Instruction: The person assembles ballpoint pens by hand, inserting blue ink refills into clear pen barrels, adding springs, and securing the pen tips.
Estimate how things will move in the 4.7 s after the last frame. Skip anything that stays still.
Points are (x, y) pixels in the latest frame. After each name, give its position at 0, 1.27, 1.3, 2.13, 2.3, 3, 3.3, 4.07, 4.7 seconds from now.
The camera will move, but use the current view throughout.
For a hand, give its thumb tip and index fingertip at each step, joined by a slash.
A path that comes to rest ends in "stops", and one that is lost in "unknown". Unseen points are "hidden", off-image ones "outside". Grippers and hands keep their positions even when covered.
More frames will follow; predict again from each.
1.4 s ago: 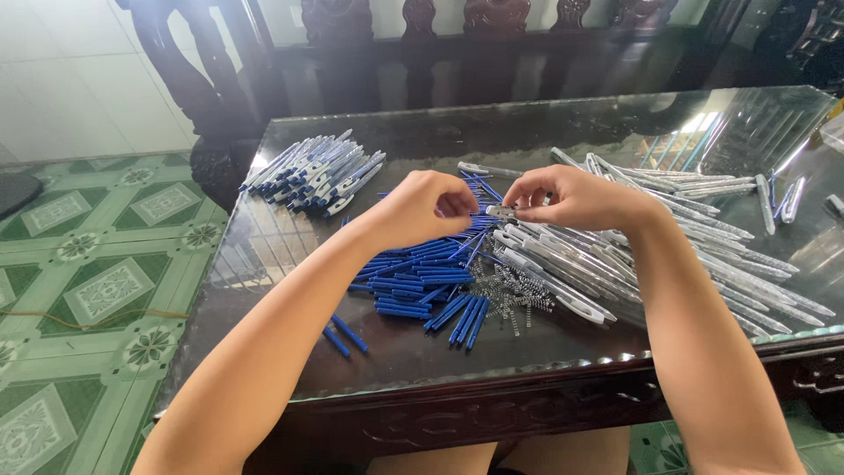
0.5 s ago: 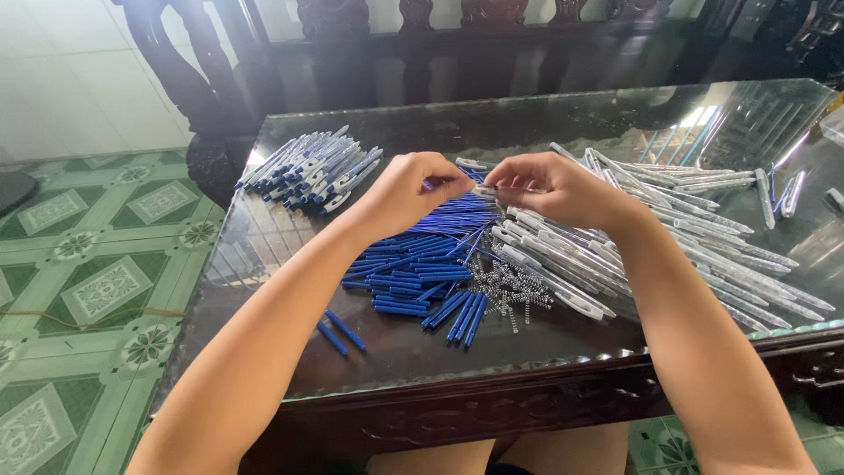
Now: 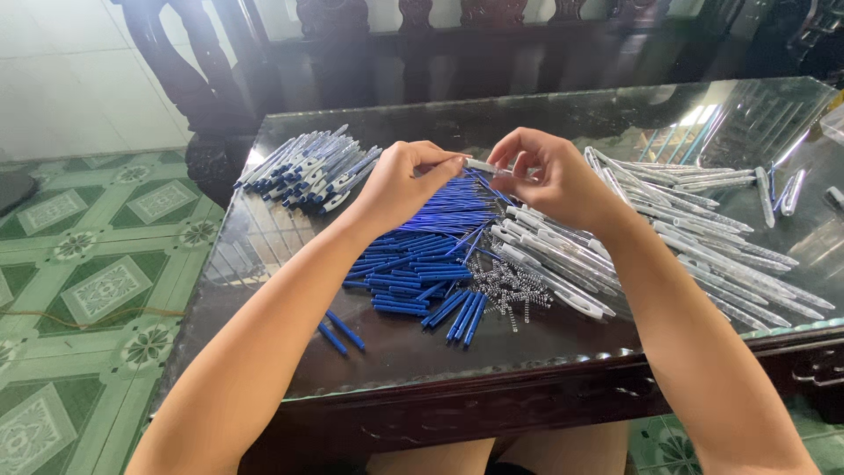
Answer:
clear pen barrel with white clip: (504, 172) (537, 184) (537, 184) (512, 188) (512, 187) (509, 186) (506, 188) (505, 189) (504, 173)
blue ink refill: hidden hidden hidden hidden hidden (425, 193) (443, 191) (447, 193) (485, 173)
left hand: (457, 165)/(467, 161) (427, 194)/(421, 193) (426, 193)/(420, 192) (409, 189)/(393, 191) (351, 204)/(335, 199) (389, 200)/(390, 194) (410, 201)/(413, 196) (429, 199)/(429, 194) (450, 188)/(445, 184)
right hand: (491, 186)/(492, 164) (516, 195)/(505, 191) (516, 195)/(504, 190) (503, 199)/(466, 185) (506, 197)/(468, 184) (500, 194)/(462, 184) (493, 195)/(459, 187) (498, 194)/(461, 190) (485, 181)/(481, 167)

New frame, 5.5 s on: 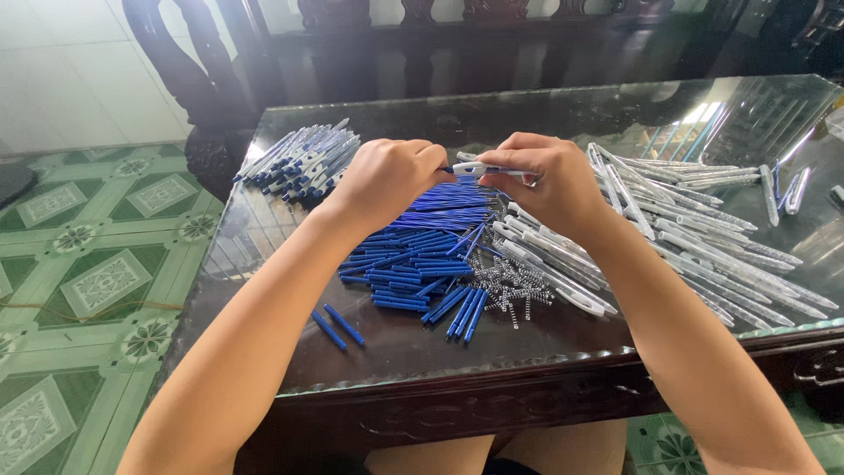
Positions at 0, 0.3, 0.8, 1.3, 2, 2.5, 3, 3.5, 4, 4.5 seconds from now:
clear pen barrel with white clip: (504, 170) (502, 171) (502, 172) (503, 171) (504, 172) (500, 173) (499, 174) (502, 165) (497, 147) (491, 139)
blue ink refill: (501, 170) (500, 171) (502, 172) hidden hidden hidden hidden hidden (500, 147) (496, 139)
blue pen plunger tube: (446, 169) (446, 171) (447, 171) (448, 170) hidden hidden hidden (445, 161) (426, 137) (415, 131)
left hand: (449, 172)/(438, 168) (452, 176)/(441, 175) (452, 175)/(435, 175) (452, 172)/(430, 176) (460, 165)/(448, 196) (446, 174)/(442, 203) (455, 166)/(450, 214) (450, 173)/(455, 174) (422, 139)/(429, 145) (412, 133)/(421, 130)
right hand: (484, 175)/(477, 162) (485, 175)/(478, 163) (485, 176)/(476, 164) (482, 177)/(474, 162) (483, 174)/(477, 162) (485, 176)/(479, 166) (482, 176)/(476, 166) (487, 173)/(479, 158) (523, 168)/(516, 136) (518, 161)/(523, 116)

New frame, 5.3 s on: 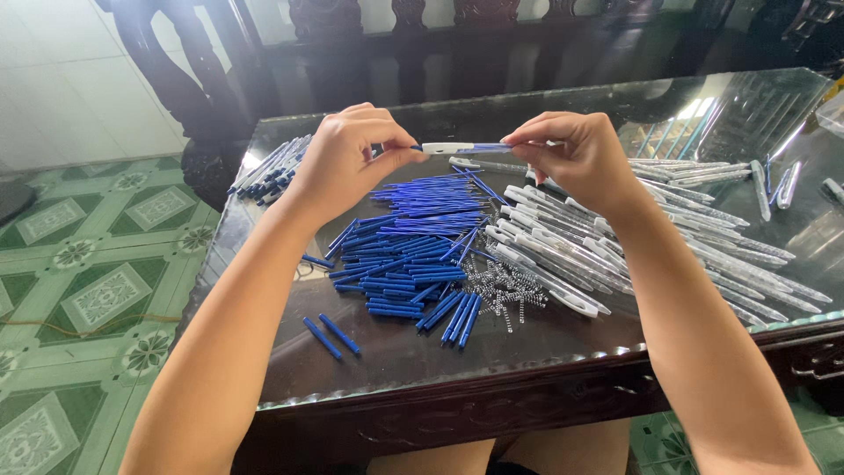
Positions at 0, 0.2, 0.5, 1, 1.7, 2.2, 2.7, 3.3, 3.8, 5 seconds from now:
clear pen barrel with white clip: (480, 148) (481, 148) (480, 149) (481, 145) (479, 147) (479, 148) (474, 155) (463, 152) (274, 134) hidden
left hand: (417, 150)/(417, 149) (424, 153)/(421, 154) (424, 157)/(420, 156) (416, 154)/(412, 152) (428, 157)/(416, 173) (427, 146)/(411, 187) (424, 146)/(409, 196) (425, 155)/(424, 162) (267, 145)/(256, 148) (247, 159)/(244, 161)
right hand: (514, 153)/(509, 143) (516, 149)/(509, 140) (516, 146)/(508, 141) (518, 140)/(510, 133) (517, 141)/(510, 135) (515, 143)/(508, 136) (515, 145)/(506, 140) (501, 155)/(502, 140) (547, 187)/(557, 167) (554, 203)/(561, 199)

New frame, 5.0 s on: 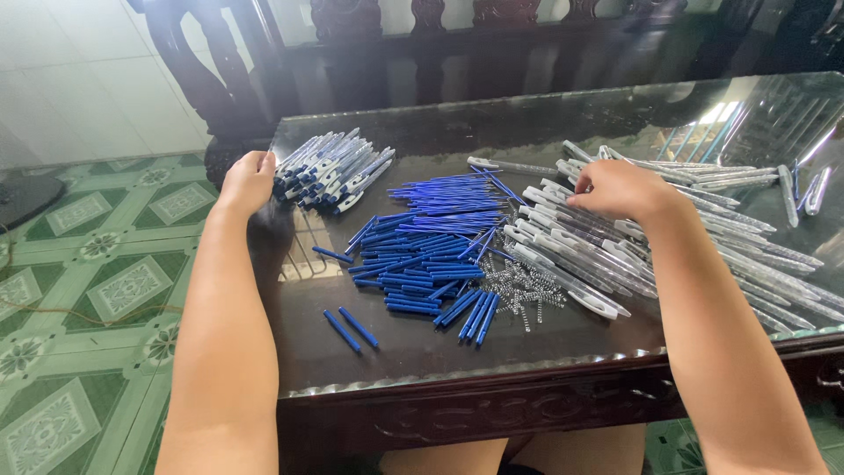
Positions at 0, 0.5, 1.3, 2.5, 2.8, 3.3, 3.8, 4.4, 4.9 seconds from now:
second clear pen barrel: hidden (590, 176) (549, 201) (532, 202) (528, 187) (533, 173) (531, 197) (529, 200) (517, 207)
second small metal spring: hidden hidden hidden (488, 202) (489, 181) hidden hidden hidden hidden
left hand: (271, 156)/(268, 158) (275, 128)/(263, 124) (498, 263)/(492, 257) (486, 207)/(492, 202) (481, 187)/(498, 166) (442, 210)/(440, 188) (426, 206)/(420, 202) (443, 198)/(442, 191) (468, 209)/(466, 202)
right hand: (573, 206)/(581, 202) (580, 188)/(582, 189) (535, 220)/(523, 209) (517, 219)/(503, 203) (509, 205)/(500, 187) (525, 163)/(511, 174) (519, 191)/(506, 195) (516, 203)/(499, 200) (498, 212)/(474, 196)

